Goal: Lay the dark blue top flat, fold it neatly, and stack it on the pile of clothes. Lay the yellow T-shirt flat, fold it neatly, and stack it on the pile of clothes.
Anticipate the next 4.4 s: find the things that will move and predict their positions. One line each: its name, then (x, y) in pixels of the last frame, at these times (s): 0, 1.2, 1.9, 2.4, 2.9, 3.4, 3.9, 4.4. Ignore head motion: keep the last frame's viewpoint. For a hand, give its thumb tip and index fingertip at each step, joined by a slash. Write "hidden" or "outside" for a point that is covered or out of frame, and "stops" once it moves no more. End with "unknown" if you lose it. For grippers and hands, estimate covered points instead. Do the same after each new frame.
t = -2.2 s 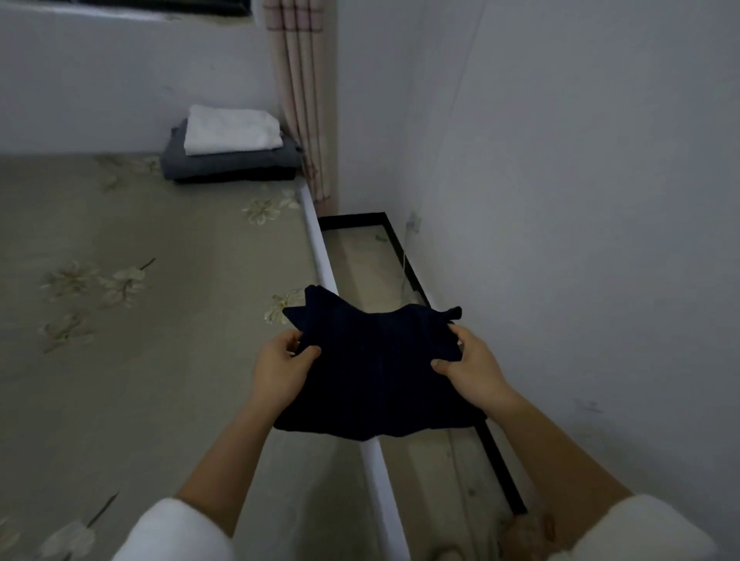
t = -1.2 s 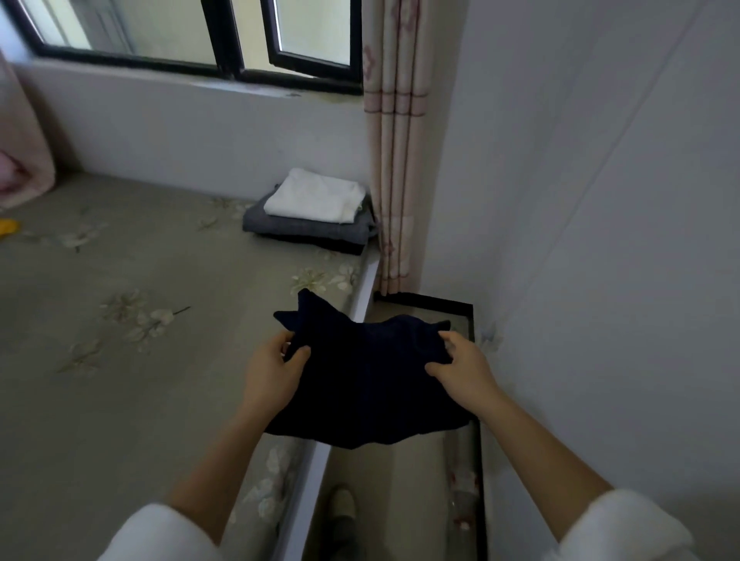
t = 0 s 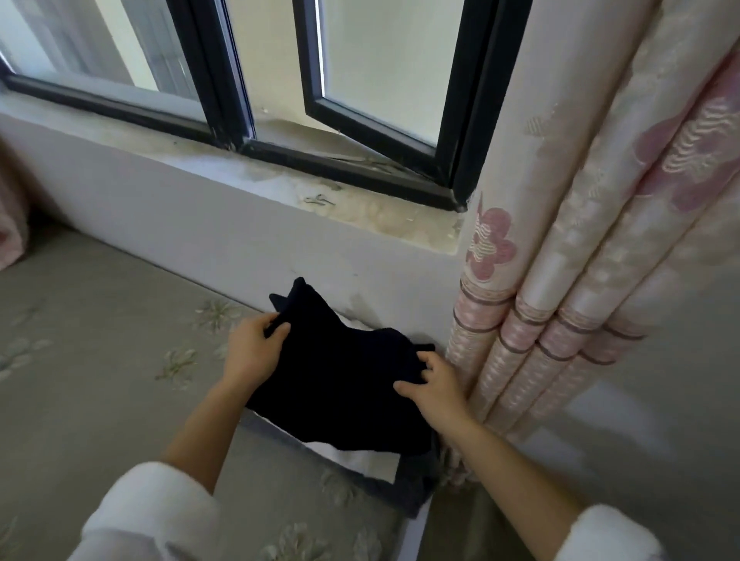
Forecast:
left hand: (286, 322)/(291, 321) (253, 479)/(260, 478) unknown
right hand: (395, 386)/(407, 359) (339, 448)/(347, 417) unknown

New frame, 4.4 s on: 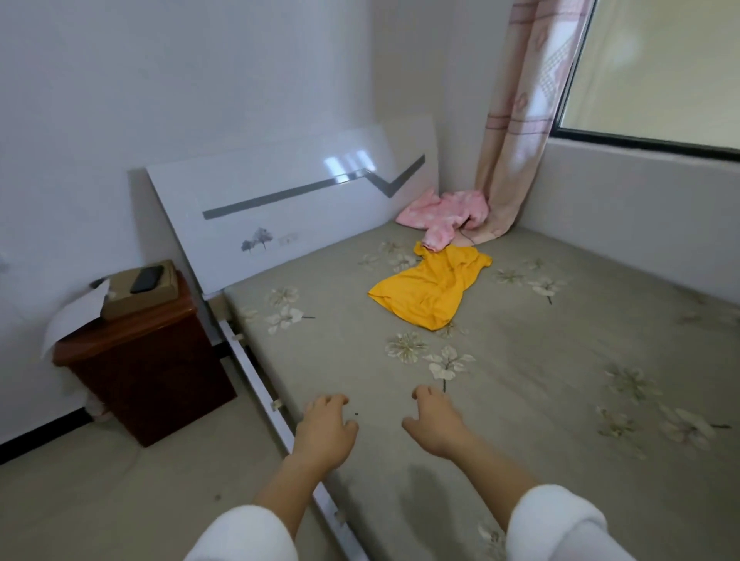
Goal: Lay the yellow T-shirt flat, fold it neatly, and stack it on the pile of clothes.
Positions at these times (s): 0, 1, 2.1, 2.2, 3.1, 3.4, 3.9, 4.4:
yellow T-shirt: (431, 285) (431, 285) (430, 289) (424, 292) (358, 365) (353, 373) (361, 372) (357, 388)
left hand: (353, 416)/(345, 396) (339, 308)/(340, 305) (363, 320)/(356, 303) (363, 319)/(356, 303) (330, 380)/(328, 390) (345, 331)/(347, 328) (339, 320)/(342, 317) (351, 326)/(351, 316)
right hand: (403, 415)/(413, 396) (388, 322)/(398, 324) (406, 311)/(410, 312) (402, 316)/(406, 317) (361, 416)/(373, 422) (369, 355)/(380, 351) (418, 344)/(413, 346) (408, 347)/(427, 338)

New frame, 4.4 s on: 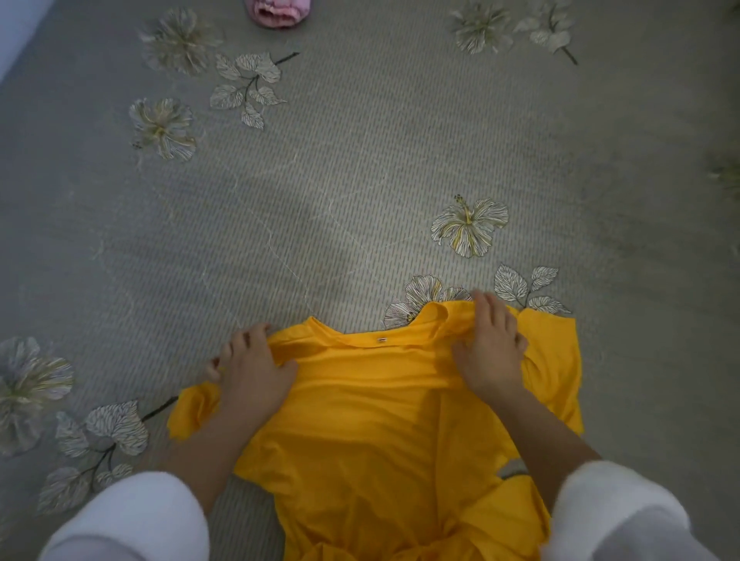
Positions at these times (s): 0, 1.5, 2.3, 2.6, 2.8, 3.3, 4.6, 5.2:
yellow T-shirt: (387, 445) hidden hidden hidden hidden (422, 451) (465, 435) (455, 459)

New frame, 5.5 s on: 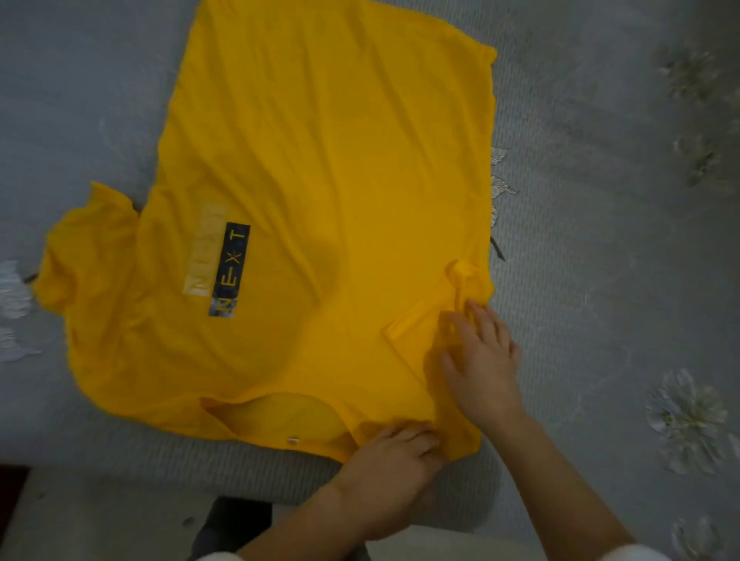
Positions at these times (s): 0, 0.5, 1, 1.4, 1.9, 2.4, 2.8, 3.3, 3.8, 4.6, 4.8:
yellow T-shirt: (318, 231) (312, 223) (291, 213) (299, 213) (315, 234) (326, 233) (336, 298) (331, 326) (330, 256) (332, 249) (334, 251)
left hand: (427, 498)/(438, 473) (44, 298)/(59, 309) outside (176, 351)/(184, 318) (198, 405)/(211, 338) (203, 427)/(224, 382) (224, 451)/(179, 491) (188, 406)/(194, 378) (233, 120)/(230, 122) (198, 272)/(144, 243) (178, 324)/(143, 318)
right hand: (443, 344)/(449, 308) (217, 357)/(236, 266) (211, 387)/(239, 274) (214, 385)/(234, 276) (378, 404)/(403, 346) (407, 441)/(400, 382) (439, 450)/(447, 480) (453, 370)/(469, 384) (456, 165)/(463, 149) (487, 276)/(499, 282) (464, 334)/(481, 358)

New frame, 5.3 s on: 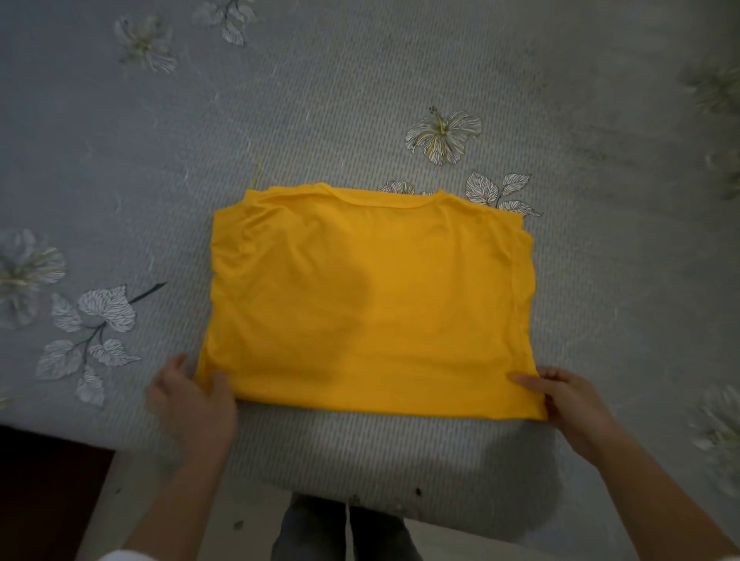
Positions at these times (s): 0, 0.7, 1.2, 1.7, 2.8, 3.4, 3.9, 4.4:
yellow T-shirt: (372, 303) (326, 287) (286, 295) (277, 294) (280, 292) (273, 308) (281, 315) outside
left hand: (219, 369)/(185, 358) (320, 313)/(339, 309) (246, 337)/(238, 322) (241, 350)/(237, 321) (200, 337)/(199, 346) (171, 309)/(158, 311) (175, 315)/(174, 298) (533, 551)/(496, 484)
right hand: (512, 382)/(516, 379) (402, 292)/(416, 244) (291, 280)/(305, 276) (238, 201)/(274, 170) (345, 220)/(352, 222) (350, 276)/(384, 270) (355, 303)/(379, 290) outside

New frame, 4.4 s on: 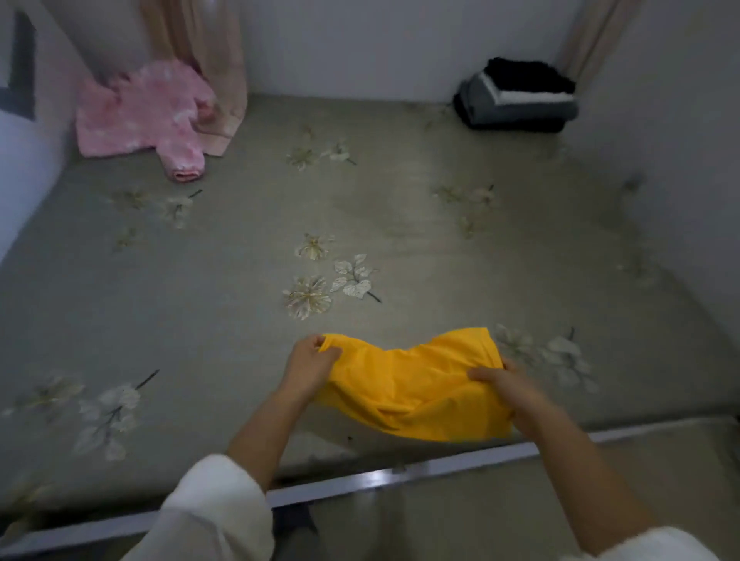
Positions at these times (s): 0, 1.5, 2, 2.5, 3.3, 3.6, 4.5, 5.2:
yellow T-shirt: (414, 387) outside outside outside outside (696, 73) (551, 33) (529, 77)
left hand: (338, 347)/(333, 345) outside outside outside (737, 76)/(731, 78) (676, 50)/(666, 54) (520, 15)/(517, 19) (499, 74)/(488, 79)
right hand: (464, 369)/(473, 358) outside outside outside outside (709, 62)/(707, 53) (572, 28)/(571, 24) (561, 81)/(560, 78)

